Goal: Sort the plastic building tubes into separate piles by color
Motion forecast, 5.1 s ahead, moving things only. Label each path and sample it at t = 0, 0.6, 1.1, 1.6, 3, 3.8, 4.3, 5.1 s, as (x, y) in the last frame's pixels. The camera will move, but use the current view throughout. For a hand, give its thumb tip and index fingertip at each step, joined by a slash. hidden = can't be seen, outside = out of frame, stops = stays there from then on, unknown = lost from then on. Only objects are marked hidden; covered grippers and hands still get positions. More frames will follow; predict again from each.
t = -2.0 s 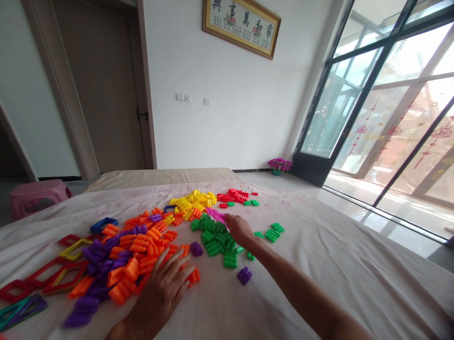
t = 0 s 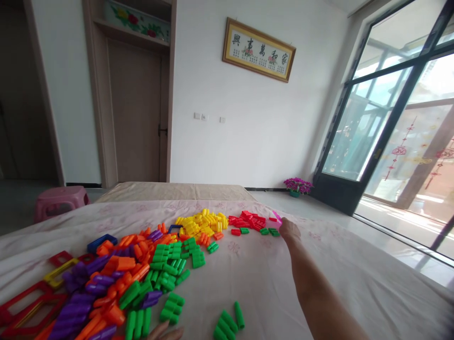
pink paw-shaped plastic scoop: (277, 217) (230, 223) (267, 220) (209, 243) (203, 210) (121, 233) (222, 224) (195, 205)
heap of colorful plastic building tubes: (152, 264) (154, 271) (146, 275) (136, 285) (140, 282) (93, 318) (113, 303) (129, 289)
right hand: (284, 227)/(281, 221) (244, 232)/(237, 226) (277, 231)/(271, 221) (223, 258)/(215, 248) (213, 216)/(210, 213) (141, 243)/(139, 237) (231, 233)/(230, 226) (202, 212)/(200, 207)

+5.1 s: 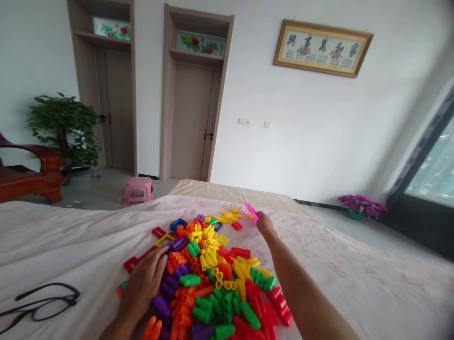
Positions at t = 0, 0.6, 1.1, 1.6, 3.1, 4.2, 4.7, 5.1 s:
pink paw-shaped plastic scoop: (252, 212) (230, 225) (254, 244) hidden (281, 276) (232, 231) (256, 245) (237, 241)
heap of colorful plastic building tubes: (209, 276) (207, 283) (203, 286) (206, 290) (204, 290) (206, 266) (206, 269) (204, 271)
left hand: (165, 258)/(170, 248) (164, 258)/(169, 249) (162, 259)/(167, 250) (171, 286)/(174, 261) outside/(175, 305) (210, 257)/(218, 233) (187, 258)/(175, 242) (189, 257)/(177, 241)
right hand: (260, 221)/(256, 215) (244, 233)/(239, 231) (271, 257)/(266, 250) unknown

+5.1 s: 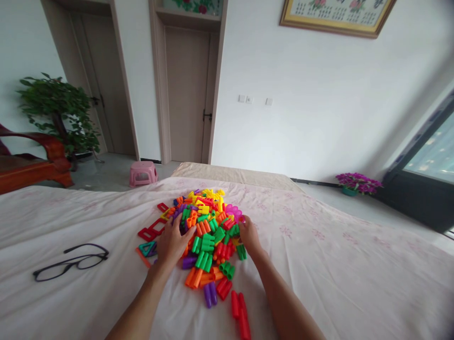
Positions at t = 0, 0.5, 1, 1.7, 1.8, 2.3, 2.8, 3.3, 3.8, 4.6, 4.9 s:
pink paw-shaped plastic scoop: (233, 213) (230, 213) (216, 202) (251, 227) (245, 229) (234, 226) (224, 208) (245, 213) (238, 228) (221, 208) (245, 209)
heap of colorful plastic building tubes: (206, 236) (208, 242) (206, 247) (208, 239) (208, 239) (208, 239) (207, 238) (203, 240) (201, 231) (197, 238) (196, 239)
left hand: (192, 226)/(181, 214) (197, 223)/(191, 212) (192, 215)/(189, 201) (217, 327)/(228, 253) (217, 332)/(230, 259) (226, 274)/(228, 245) (201, 221)/(207, 210) (249, 332)/(260, 306) (216, 249)/(225, 233) (196, 215)/(197, 201) (257, 299)/(259, 276)
right hand: (241, 223)/(238, 218) (233, 224)/(230, 220) (226, 219)/(226, 209) (263, 235)/(261, 232) (259, 239)/(256, 238) (244, 241)/(240, 235) (229, 226)/(227, 220) (252, 225)/(251, 219) (249, 238)/(245, 233) (231, 222)/(228, 215) (251, 220)/(250, 214)

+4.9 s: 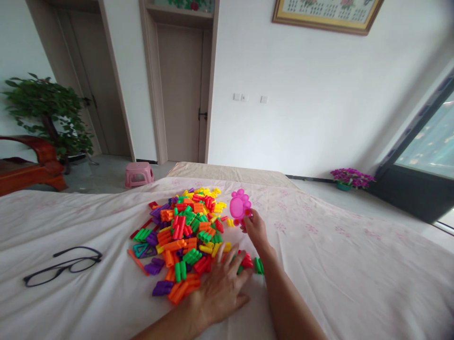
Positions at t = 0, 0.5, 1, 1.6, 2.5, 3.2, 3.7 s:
pink paw-shaped plastic scoop: (239, 207) (242, 214) (226, 209) (204, 202) (218, 186) (209, 198) (197, 200)
left hand: (250, 294)/(252, 271) (225, 238)/(227, 237) (170, 213)/(159, 206) (183, 211)/(182, 203) (157, 211)/(153, 205) (174, 212)/(173, 205) (172, 204)/(175, 200)

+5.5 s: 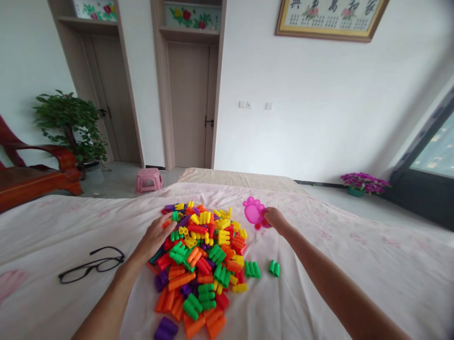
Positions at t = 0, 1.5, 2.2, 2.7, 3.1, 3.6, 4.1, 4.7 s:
pink paw-shaped plastic scoop: (254, 212) (249, 212) (247, 248) (234, 234) (230, 207) (253, 238) (235, 232) (243, 211)
heap of colorful plastic building tubes: (199, 257) hidden (207, 253) (202, 238) (195, 246) (197, 243) (192, 238) (191, 240)
right hand: (263, 218)/(260, 218) (263, 219)/(258, 217) (257, 264)/(255, 267) (233, 235)/(230, 235) (240, 214)/(238, 215) (266, 243)/(264, 246) (240, 236)/(239, 240) (250, 216)/(248, 216)

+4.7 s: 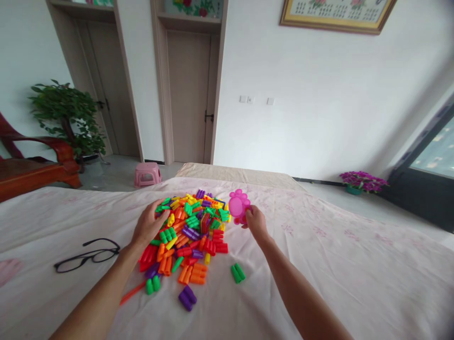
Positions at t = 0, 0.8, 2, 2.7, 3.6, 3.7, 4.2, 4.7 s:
pink paw-shaped plastic scoop: (238, 206) (223, 207) (225, 232) (235, 197) (242, 210) (243, 214) (247, 215) (257, 215)
heap of colorful plastic building tubes: (186, 233) (193, 235) (194, 232) (195, 241) (193, 234) (194, 238) (193, 229) (191, 229)
flat orange plastic stick: (133, 292) (133, 292) (133, 292) (133, 292) (133, 292) (133, 292) (143, 289) (151, 287)
left hand: (167, 212)/(165, 200) (184, 206)/(187, 204) (188, 257)/(187, 233) (167, 200)/(164, 198) (217, 277)/(227, 254) (231, 323)/(245, 304) (219, 262)/(225, 252) (238, 252)/(243, 248)
right hand: (246, 211)/(243, 211) (228, 214)/(224, 217) (230, 237)/(229, 244) (245, 198)/(243, 200) (253, 213)/(249, 214) (254, 218)/(250, 221) (257, 223)/(253, 227) (264, 224)/(261, 227)

